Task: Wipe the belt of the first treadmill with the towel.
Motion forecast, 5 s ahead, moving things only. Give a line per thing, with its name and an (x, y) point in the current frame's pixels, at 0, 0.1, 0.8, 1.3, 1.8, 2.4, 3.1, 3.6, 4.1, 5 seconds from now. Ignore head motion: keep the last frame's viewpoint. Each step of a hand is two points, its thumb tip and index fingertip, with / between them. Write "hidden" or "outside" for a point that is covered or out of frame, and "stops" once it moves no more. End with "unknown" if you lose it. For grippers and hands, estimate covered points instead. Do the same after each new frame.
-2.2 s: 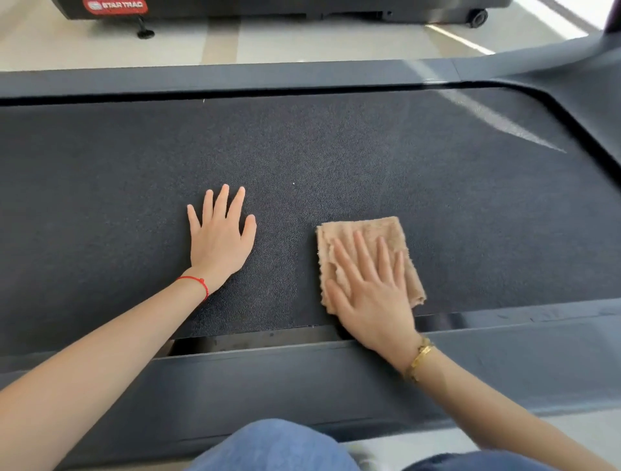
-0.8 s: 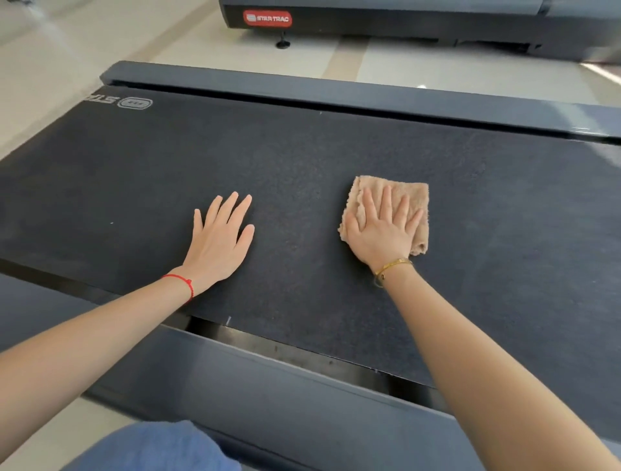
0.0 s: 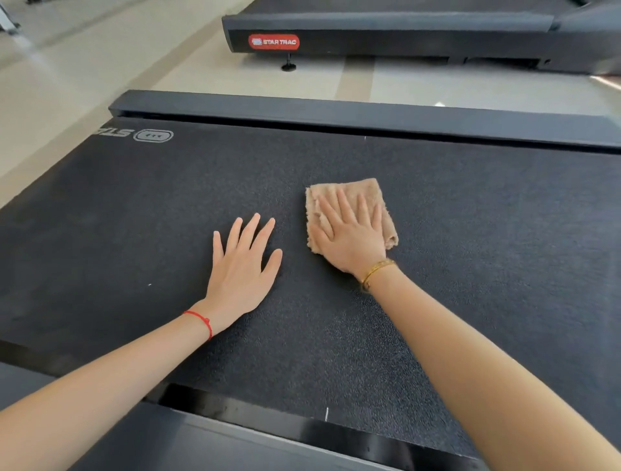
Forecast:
beige folded towel: (349, 216) (356, 217) (346, 323) (324, 354) (415, 313) (422, 300) (338, 281) (262, 262) (237, 212) (245, 183)
left hand: (275, 249)/(268, 216) (276, 250)/(269, 216) (275, 251)/(266, 219) (276, 252)/(267, 220) (276, 252)/(266, 221) (274, 253)/(265, 221) (263, 263)/(260, 230) (146, 279)/(143, 242) (128, 244)/(128, 217) (116, 242)/(122, 213)
right hand: (315, 221)/(323, 194) (325, 221)/(332, 194) (307, 341)/(321, 292) (278, 370)/(294, 317) (369, 312)/(387, 273) (375, 299)/(394, 263) (301, 292)/(307, 254) (224, 271)/(232, 236) (201, 219)/(212, 194) (214, 186)/(232, 164)

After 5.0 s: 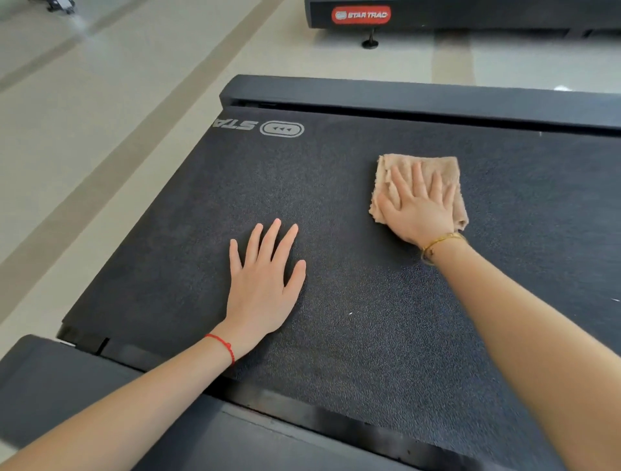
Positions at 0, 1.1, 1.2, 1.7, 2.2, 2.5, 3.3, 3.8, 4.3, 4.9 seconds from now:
beige folded towel: (418, 191) (412, 348) (412, 347) (439, 290) (477, 242) (442, 180) (420, 235) (466, 311) (557, 379) (512, 348)
left hand: (298, 260)/(291, 225) (295, 264)/(296, 227) (295, 263)/(295, 227) (297, 263)/(297, 227) (332, 228)/(330, 196) (333, 230)/(332, 195) (332, 227)/(332, 195) (332, 251)/(326, 217) (329, 280)/(326, 243) (306, 289)/(311, 254)
right hand: (383, 195)/(396, 168) (369, 357)/(386, 303) (367, 354)/(387, 301) (390, 285)/(410, 248) (436, 240)/(452, 208) (404, 178)/(421, 155) (381, 243)/(391, 205) (416, 310)/(436, 267) (497, 369)/(520, 322) (461, 340)/(482, 296)

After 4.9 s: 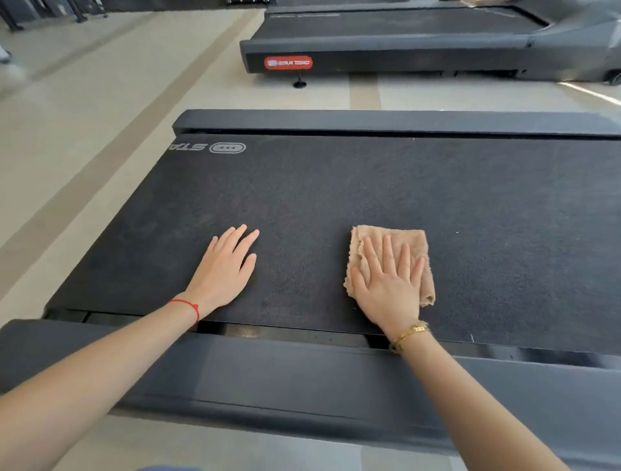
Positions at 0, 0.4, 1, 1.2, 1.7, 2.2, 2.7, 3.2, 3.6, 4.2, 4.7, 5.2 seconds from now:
beige folded towel: (390, 265) (296, 274) (205, 243) (237, 221) (174, 263) (195, 232) (242, 180) (232, 150) (214, 148) (229, 183) (215, 229) (177, 279)
left hand: (251, 254)/(253, 230) (203, 268)/(204, 241) (149, 233)/(155, 211) (147, 230)/(153, 209) (144, 233)/(150, 209) (149, 230)/(152, 206) (164, 207)/(165, 186) stops
right hand: (359, 266)/(370, 237) (266, 287)/(267, 254) (178, 257)/(184, 229) (210, 225)/(223, 203) (145, 278)/(162, 244) (165, 242)/(177, 215) (215, 184)/(227, 166) (208, 153)/(218, 140) (190, 153)/(199, 139) (202, 192)/(210, 171) (185, 240)/(196, 212) (143, 303)/(152, 262)

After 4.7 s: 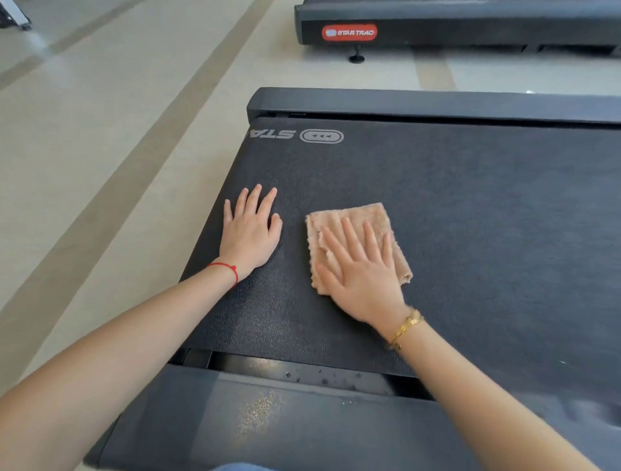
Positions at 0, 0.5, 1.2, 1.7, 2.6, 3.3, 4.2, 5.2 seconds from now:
beige folded towel: (355, 249) (333, 320) (442, 344) (483, 300) (426, 269) (413, 207) (464, 210) (452, 303)
left hand: (274, 213)/(271, 188) (274, 215)/(270, 191) (303, 238)/(296, 211) (332, 248)/(324, 217) (333, 250)/(324, 218) (336, 251)/(327, 219) (337, 250)/(327, 218) (314, 271)/(311, 235)
right hand: (321, 262)/(326, 225) (294, 349)/(296, 295) (397, 360)/(406, 306) (439, 298)/(454, 261) (392, 280)/(395, 243) (387, 212)/(389, 186) (429, 212)/(437, 186) (408, 303)/(421, 262)

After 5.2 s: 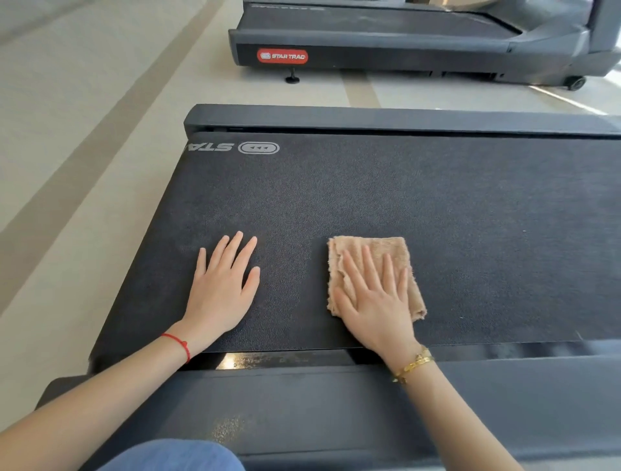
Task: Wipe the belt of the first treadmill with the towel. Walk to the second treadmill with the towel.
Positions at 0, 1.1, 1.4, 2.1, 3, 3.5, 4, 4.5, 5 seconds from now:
beige folded towel: (374, 279) (284, 284) (290, 296) (273, 285) (266, 286) (254, 236) hidden hidden hidden
left hand: (254, 266)/(250, 235) (204, 284)/(204, 252) (205, 284)/(205, 251) (205, 285)/(203, 252) (203, 287)/(205, 263) (129, 241)/(143, 223) unknown
right hand: (339, 284)/(347, 248) (248, 298)/(256, 258) (256, 312)/(261, 269) (240, 304)/(247, 258) (285, 290)/(289, 261) (254, 241)/(262, 206) unknown

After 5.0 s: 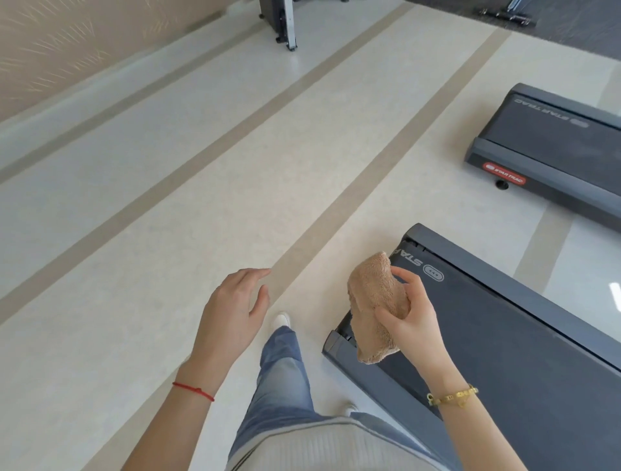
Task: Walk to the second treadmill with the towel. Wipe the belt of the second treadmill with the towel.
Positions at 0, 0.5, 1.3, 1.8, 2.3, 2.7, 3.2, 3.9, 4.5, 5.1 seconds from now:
beige folded towel: (377, 307) (326, 180) (451, 75) (504, 39) (556, 6) (602, 15) (619, 46) (539, 122) (540, 137) (534, 127)
left hand: (260, 290)/(267, 274) (235, 146)/(243, 140) (394, 44)/(400, 44) (461, 4)/(465, 6) outside outside (593, 24)/(596, 23) (516, 117)/(517, 116) (505, 127)/(506, 123) (504, 126)/(505, 121)
right hand: (378, 311)/(386, 271) (328, 186)/(343, 155) (451, 81)/(471, 57) (504, 43)/(523, 25) (556, 7)/outside (601, 21)/outside (618, 48)/outside (540, 121)/(548, 115) (530, 135)/(534, 130) (527, 124)/(531, 119)

